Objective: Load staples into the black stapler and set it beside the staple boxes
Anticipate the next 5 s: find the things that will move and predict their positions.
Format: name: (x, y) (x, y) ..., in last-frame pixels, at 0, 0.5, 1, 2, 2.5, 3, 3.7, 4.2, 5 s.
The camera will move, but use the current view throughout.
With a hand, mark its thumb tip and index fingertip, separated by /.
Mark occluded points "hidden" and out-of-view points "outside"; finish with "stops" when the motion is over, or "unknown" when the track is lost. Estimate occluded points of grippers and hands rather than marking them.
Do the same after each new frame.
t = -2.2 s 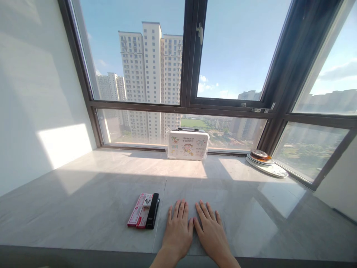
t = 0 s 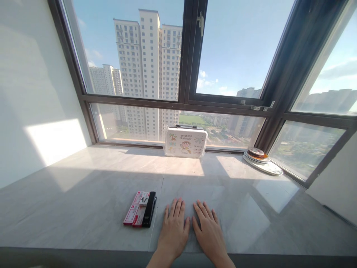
black stapler: (149, 209) (149, 209) (172, 202) (194, 205) stops
red and white staple box: (139, 217) (139, 217) (139, 217) (143, 218) (182, 226) (185, 221) (190, 223) stops
left hand: (188, 219)/(187, 203) (187, 242)/(190, 222) (170, 235)/(172, 224) (156, 224)/(154, 208) (180, 233)/(184, 220) (178, 230)/(181, 212) (177, 231)/(181, 214) (181, 220)/(183, 218) (176, 214)/(176, 208)
right hand: (196, 219)/(194, 204) (178, 211)/(182, 199) (174, 205)/(168, 195) (227, 215)/(220, 209) (190, 219)/(191, 226) (193, 220)/(189, 220) (198, 217)/(197, 219) (197, 231)/(195, 221) (181, 206)/(180, 204)

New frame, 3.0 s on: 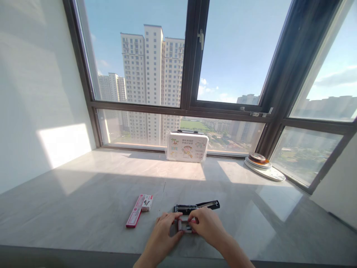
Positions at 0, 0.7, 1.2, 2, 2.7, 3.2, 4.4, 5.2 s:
black stapler: (196, 207) (196, 207) (196, 207) (193, 208) (194, 209) (188, 209) (198, 219) (190, 221)
red and white staple box: (186, 225) (192, 227) (191, 228) (192, 228) (192, 228) (192, 228) (180, 226) (182, 231)
left hand: (180, 233)/(183, 216) (179, 235)/(183, 217) (183, 223)/(184, 222) (178, 217)/(178, 212) (178, 217)/(178, 210) (178, 217)/(178, 211) (180, 240)/(181, 213) (128, 228)/(137, 213)
right hand: (194, 224)/(191, 224) (200, 221)/(199, 223) (198, 235)/(197, 225) (183, 209)/(181, 208) (201, 211)/(202, 217) (190, 198)/(193, 201) (198, 214)/(194, 215) (192, 221)/(192, 214)

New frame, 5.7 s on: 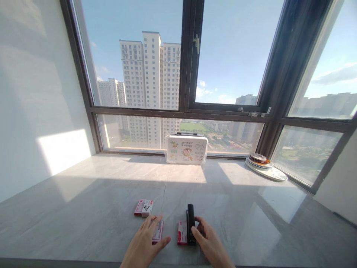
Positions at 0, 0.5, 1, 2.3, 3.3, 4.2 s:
black stapler: (191, 224) (190, 224) (190, 224) (191, 224) (205, 220) (251, 215)
pink and white staple box: (157, 231) (181, 230) (182, 231) hidden hidden hidden
pink and white staple box: (139, 207) (139, 207) (141, 204) (183, 227) (198, 225) (246, 220)
small white printed box: (147, 208) (147, 208) (147, 208) (147, 208) (194, 210) (236, 206)
left hand: (164, 238)/(163, 218) (180, 247)/(183, 216) (153, 209)/(157, 198) (183, 232)/(177, 209) (197, 208)/(192, 227) unknown
right hand: (192, 226)/(192, 219) (190, 227)/(190, 221) (192, 226)/(191, 220) (196, 229)/(196, 218) (203, 242)/(201, 227) (265, 244)/(264, 233)

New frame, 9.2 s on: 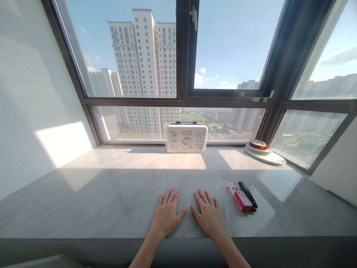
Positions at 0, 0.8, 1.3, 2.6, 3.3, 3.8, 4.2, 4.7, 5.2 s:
black stapler: (248, 195) (248, 195) (248, 195) (199, 198) (200, 203) (200, 204) (203, 204) (186, 196) (195, 197)
red and white staple box: hidden hidden hidden hidden (171, 201) (176, 205) (181, 208) (191, 214) (191, 214)
pink and white staple box: (243, 199) (243, 199) (243, 199) (174, 196) (151, 193) (152, 200) stops
small white printed box: (234, 188) (234, 188) (234, 188) (177, 186) stops
right hand: (194, 206)/(196, 193) (195, 206)/(197, 192) (205, 216)/(205, 200) (199, 193)/(197, 194) (201, 199)/(198, 201) (201, 199)/(199, 200) (204, 199)/(202, 195) (187, 189)/(188, 187) (209, 202)/(208, 210)

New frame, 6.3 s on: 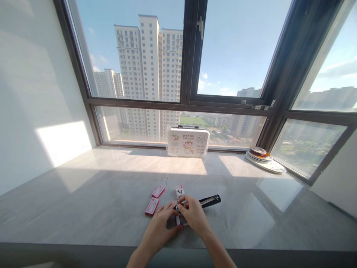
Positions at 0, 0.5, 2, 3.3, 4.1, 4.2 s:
black stapler: (201, 203) (201, 203) (185, 204) (189, 204) (189, 201) (186, 200)
red and white staple box: (182, 220) (183, 220) (191, 222) hidden hidden hidden
pink and white staple box: (158, 191) (158, 191) (158, 191) (158, 191) (171, 191) (172, 190)
left hand: (180, 229)/(181, 217) (179, 227)/(177, 216) (194, 227)/(192, 218) (159, 210)/(157, 198) (179, 201)/(178, 189) (179, 201)/(179, 190)
right hand: (180, 205)/(180, 206) (187, 220)/(186, 219) (184, 207)/(185, 203) (189, 205)/(192, 201) (185, 194)/(187, 199) (184, 197)/(184, 200)

